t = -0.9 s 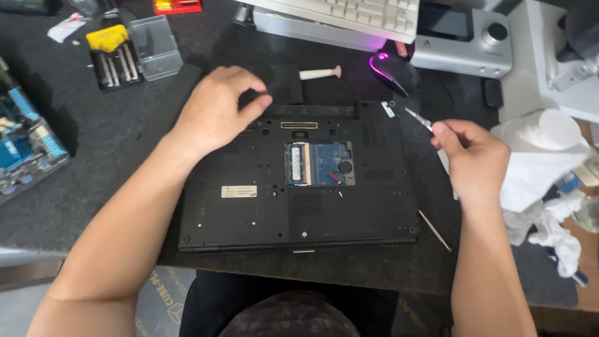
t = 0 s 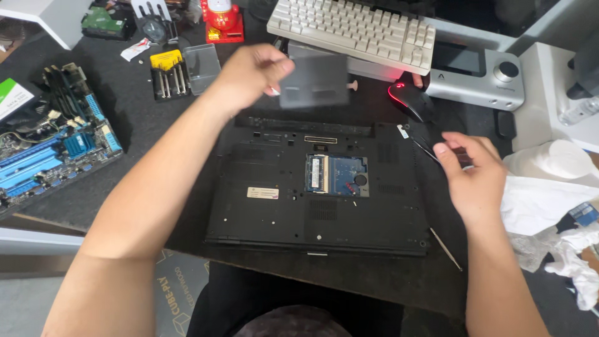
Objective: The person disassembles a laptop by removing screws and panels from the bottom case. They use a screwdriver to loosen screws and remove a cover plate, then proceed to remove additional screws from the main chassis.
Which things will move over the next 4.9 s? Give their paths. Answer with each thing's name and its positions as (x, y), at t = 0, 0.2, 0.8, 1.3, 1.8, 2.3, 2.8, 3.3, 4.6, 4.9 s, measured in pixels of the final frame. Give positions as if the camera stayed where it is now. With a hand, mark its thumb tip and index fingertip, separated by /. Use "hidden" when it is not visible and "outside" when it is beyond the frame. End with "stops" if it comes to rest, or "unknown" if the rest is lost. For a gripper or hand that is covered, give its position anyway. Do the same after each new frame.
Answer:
black vented cover plate: (314, 81) (354, 118) (352, 161) (347, 171) (344, 170) (342, 170) (341, 173) stops
small silver precision screwdriver: (446, 248) (446, 248) (446, 248) hidden hidden hidden hidden hidden (463, 194) (407, 164)
left hand: (292, 65)/(289, 71) (328, 106)/(328, 108) (329, 144)/(326, 150) (307, 131)/(307, 124) (309, 137)/(310, 131) (322, 189)/(332, 157) (321, 190)/(329, 164) (336, 273)/(351, 173) (343, 247)/(354, 177) (354, 265)/(360, 181)
right hand: (442, 146)/(445, 136) (383, 169)/(417, 93) (363, 190)/(371, 135) (356, 201)/(360, 145) (352, 200)/(358, 145) (353, 201)/(357, 147) (359, 172)/(358, 155) (360, 182)/(361, 157) (483, 210)/(472, 202) (406, 165)/(410, 157)

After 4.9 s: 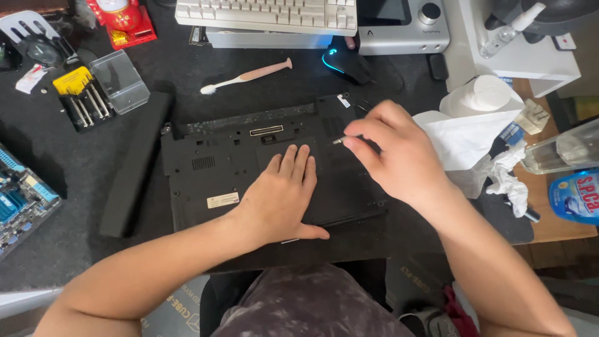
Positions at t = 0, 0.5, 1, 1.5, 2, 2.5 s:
small silver precision screwdriver: (348, 139) (334, 132) (329, 132) hidden hidden hidden
left hand: (325, 241)/(313, 162) (312, 243)/(313, 163) (312, 244)/(313, 162) (320, 241)/(313, 159) stops
right hand: (347, 142)/(349, 133) (333, 134)/(337, 128) (331, 134)/(332, 128) (328, 128)/(329, 129) (328, 125)/(329, 138) (315, 135)/(337, 128)

